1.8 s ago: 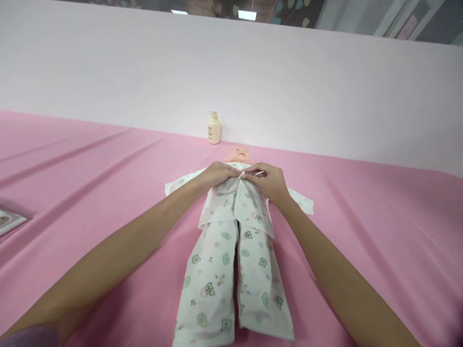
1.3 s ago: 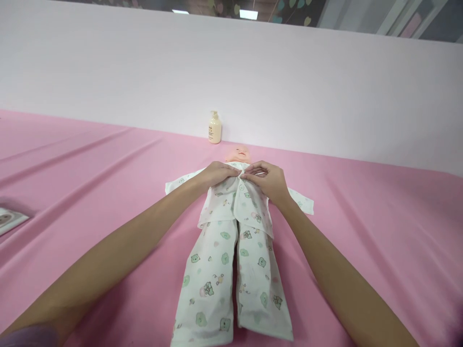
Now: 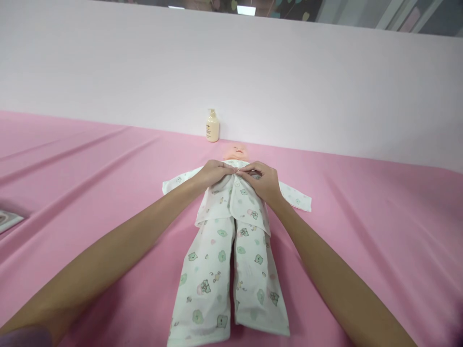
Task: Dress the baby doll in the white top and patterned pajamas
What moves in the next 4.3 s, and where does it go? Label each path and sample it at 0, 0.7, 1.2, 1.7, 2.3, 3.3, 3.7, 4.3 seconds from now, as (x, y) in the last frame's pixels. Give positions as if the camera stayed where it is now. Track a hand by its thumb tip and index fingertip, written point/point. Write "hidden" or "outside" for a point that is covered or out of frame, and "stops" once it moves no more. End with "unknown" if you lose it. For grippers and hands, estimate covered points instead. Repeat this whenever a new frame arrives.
left hand: (242, 170)/(236, 173) (242, 168)/(238, 174) (237, 175)/(236, 172) (237, 176)/(233, 172) (240, 172)/(235, 175) (240, 170)/(236, 173) (237, 169)/(232, 175) (237, 164)/(232, 163)
right hand: (237, 172)/(240, 171) (237, 171)/(239, 169) (238, 173)/(238, 170) (236, 175)/(237, 171) (237, 174)/(237, 171) (239, 171)/(241, 171) (239, 171)/(243, 166) (247, 161)/(242, 157)

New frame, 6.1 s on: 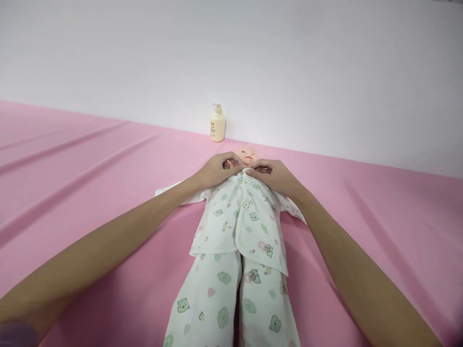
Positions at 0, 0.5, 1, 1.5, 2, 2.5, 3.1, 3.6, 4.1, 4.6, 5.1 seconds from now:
left hand: (246, 167)/(242, 168) (242, 168)/(243, 169) (241, 167)/(246, 168) (245, 167)/(238, 166) (250, 172)/(242, 173) (249, 171)/(243, 173) (248, 172)/(242, 172) (252, 173)/(245, 173) (250, 172)/(247, 173) (242, 168)/(241, 166) (238, 186)/(241, 177)
right hand: (246, 173)/(245, 170) (247, 173)/(250, 171) (246, 171)/(244, 170) (245, 173)/(245, 172) (245, 174)/(249, 175) (247, 177)/(245, 173) (246, 176)/(244, 173) (249, 170)/(247, 170) (249, 169)/(251, 164) (253, 166)/(255, 162) (248, 184)/(250, 183)

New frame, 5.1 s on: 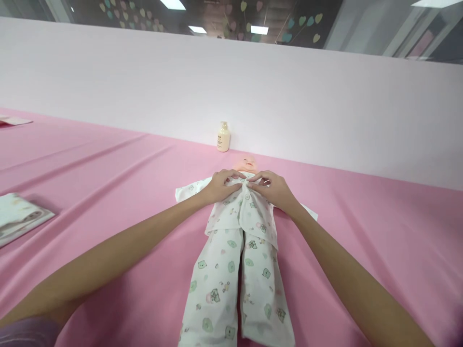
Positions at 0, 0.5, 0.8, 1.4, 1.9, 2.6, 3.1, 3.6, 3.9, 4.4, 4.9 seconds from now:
white patterned baby top: (242, 205) (242, 204) (242, 203) (246, 203) (245, 209) (244, 206) (243, 216) stops
patterned pajama pants: (239, 283) (239, 283) (239, 283) (239, 283) (239, 283) (239, 283) (239, 283) (239, 268) stops
left hand: (241, 184)/(244, 178) (242, 184)/(245, 179) (237, 190)/(238, 179) (237, 223)/(235, 220) (219, 238)/(227, 226) (214, 227)/(199, 232) (205, 243)/(191, 245) (186, 332)/(185, 338) (167, 346)/outside (195, 262)/(194, 252) (185, 189)/(189, 183)
right hand: (249, 182)/(251, 182) (247, 183)/(250, 181) (249, 187)/(250, 182) (249, 226)/(249, 227) (261, 245)/(256, 226) (269, 239)/(279, 250) (277, 262)/(294, 271) (288, 344)/outside outside (305, 291)/(307, 287) (304, 210)/(301, 200)

